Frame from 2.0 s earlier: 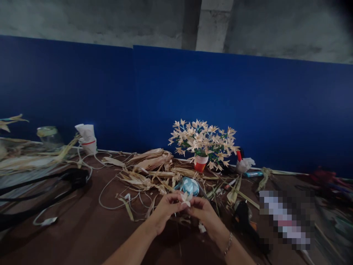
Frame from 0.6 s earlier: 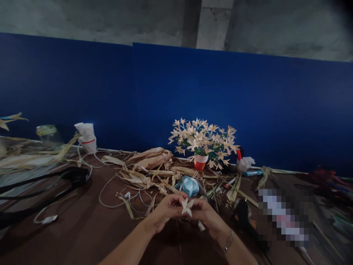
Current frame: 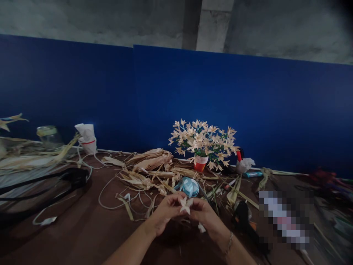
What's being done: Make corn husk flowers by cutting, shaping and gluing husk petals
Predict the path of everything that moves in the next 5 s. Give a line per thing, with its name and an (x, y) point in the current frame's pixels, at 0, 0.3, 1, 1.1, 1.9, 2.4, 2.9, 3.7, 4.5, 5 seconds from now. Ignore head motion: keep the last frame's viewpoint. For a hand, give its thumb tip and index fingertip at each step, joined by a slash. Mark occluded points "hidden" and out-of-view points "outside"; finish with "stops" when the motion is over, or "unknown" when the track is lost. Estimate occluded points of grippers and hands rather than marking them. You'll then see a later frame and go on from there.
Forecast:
small corn husk flower: (185, 205) (185, 204) (184, 212) (184, 212) (185, 199) (190, 188) (193, 175) (195, 176) hidden hidden
light blue ribbon: (188, 185) (188, 185) (188, 185) (188, 185) (188, 185) (188, 185) (188, 185) (164, 170) (165, 169) (161, 168)
left hand: (187, 212)/(186, 208) (188, 212)/(189, 207) (188, 218)/(184, 214) (188, 217)/(184, 215) (186, 202)/(185, 202) (184, 200)/(184, 200) (186, 214)/(191, 204) (156, 176)/(155, 171) (156, 174)/(159, 169) (153, 174)/(157, 168)
right hand: (186, 215)/(186, 212) (187, 214)/(188, 213) (186, 220)/(186, 217) (185, 220)/(185, 218) (190, 200)/(190, 199) (196, 191)/(196, 195) (196, 176)/(196, 176) (198, 179)/(196, 182) (176, 189)/(171, 190) (172, 186)/(168, 186)

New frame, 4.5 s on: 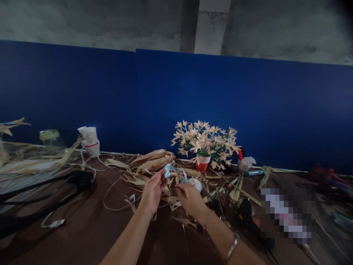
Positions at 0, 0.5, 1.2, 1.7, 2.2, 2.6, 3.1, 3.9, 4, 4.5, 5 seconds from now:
small corn husk flower: hidden hidden (199, 202) (202, 202) (196, 184) (204, 170) (201, 175) (194, 179) (196, 180) stops
left hand: (161, 175)/(164, 170) (158, 174)/(161, 168) (166, 183)/(167, 173) (182, 196)/(189, 196) (172, 187)/(175, 188) (160, 178)/(162, 178) (161, 178)/(162, 177) (171, 188)/(172, 189) (172, 190)/(174, 191) (193, 183)/(197, 182) (189, 183)/(195, 173)
right hand: (180, 189)/(176, 190) (176, 187)/(172, 186) (198, 201)/(191, 197) (201, 202)/(196, 192) (203, 186)/(204, 187) (203, 176)/(204, 177) (199, 178)/(199, 176) (196, 182)/(194, 181) (197, 182)/(194, 181) (199, 185)/(196, 178) (211, 185)/(206, 180)

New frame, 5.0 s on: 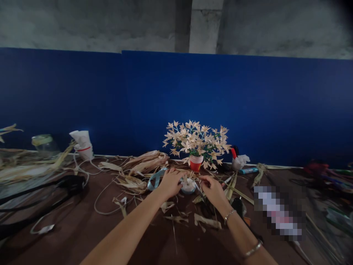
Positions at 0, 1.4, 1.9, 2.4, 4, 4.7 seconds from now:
black-handled scissors: hidden hidden (203, 207) (203, 198) (166, 239) (165, 244)
left hand: (181, 184)/(187, 173) (180, 185)/(189, 177) (163, 169)/(167, 162) (135, 187)/(144, 183) unknown
right hand: (202, 184)/(198, 179) (199, 192)/(197, 186) (203, 200)/(199, 197) (211, 201)/(209, 201) (158, 243)/(158, 238) (159, 257)/(159, 247)

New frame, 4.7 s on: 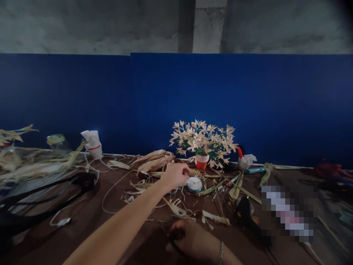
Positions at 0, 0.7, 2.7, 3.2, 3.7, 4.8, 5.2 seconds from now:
black-handled scissors: (174, 239) (188, 212) (171, 200) (171, 193) (177, 190) (171, 202) (168, 195)
bunch of dried corn husks: (145, 188) (145, 188) hidden (147, 173) (148, 171) (145, 164) (150, 166)
right hand: (168, 252)/(168, 242) (187, 217)/(184, 211) (162, 202)/(168, 206) (173, 189)/(170, 196) (178, 185)/(173, 193) (165, 196)/(167, 202) (160, 194)/(166, 198)

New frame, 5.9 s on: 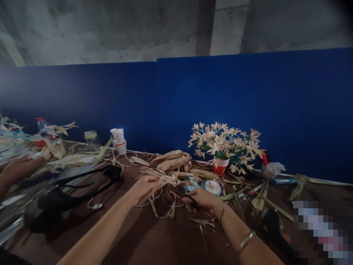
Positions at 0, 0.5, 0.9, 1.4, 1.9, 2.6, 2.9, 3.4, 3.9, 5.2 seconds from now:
black-handled scissors: (189, 198) (204, 191) (224, 191) (224, 196) (227, 193) (229, 196) (223, 198) (214, 206) (214, 208) (213, 213)
single corn husk leaf: hidden (181, 175) (200, 187) (203, 187) (206, 194) (207, 194) (194, 185) (195, 186) (194, 186) (191, 187)
left hand: (162, 183)/(161, 188) (173, 184)/(177, 187) (193, 197)/(201, 198) (214, 196)/(212, 199) (211, 200)/(212, 202) (212, 202)/(210, 204) (200, 190)/(199, 192) (203, 191)/(200, 192) (201, 191)/(199, 192) (195, 186)/(194, 187)
right hand: (181, 200)/(188, 204) (203, 196)/(199, 194) (215, 197)/(219, 190) (213, 200)/(221, 194) (219, 202)/(223, 195) (218, 201)/(224, 197) (216, 204)/(216, 202) (212, 211)/(208, 212) (209, 214)/(208, 215) (213, 226)/(212, 224)

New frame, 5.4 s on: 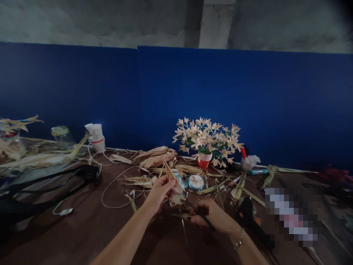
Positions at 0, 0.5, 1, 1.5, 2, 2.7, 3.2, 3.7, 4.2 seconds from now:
black-handled scissors: (192, 207) (194, 209) (196, 208) (194, 207) (193, 208) (204, 193) (206, 191) (201, 197) (212, 195)
single corn husk leaf: (173, 183) (174, 182) (172, 180) (172, 181) (174, 183) (173, 183) (180, 188) (184, 197) (177, 198)
left hand: (177, 181)/(177, 182) (178, 182)/(178, 183) (176, 181)/(176, 183) (177, 181)/(176, 185) (178, 184)/(178, 187) (177, 182)/(176, 185) (183, 188)/(183, 190) (186, 197)/(188, 196) (182, 199)/(182, 198)
right hand: (192, 221)/(191, 218) (191, 220)/(193, 220) (192, 215)/(192, 217) (189, 214)/(190, 215) (189, 214)/(189, 214) (197, 202)/(198, 197) (198, 196)/(202, 190) (194, 206)/(196, 199) (210, 198)/(209, 197)

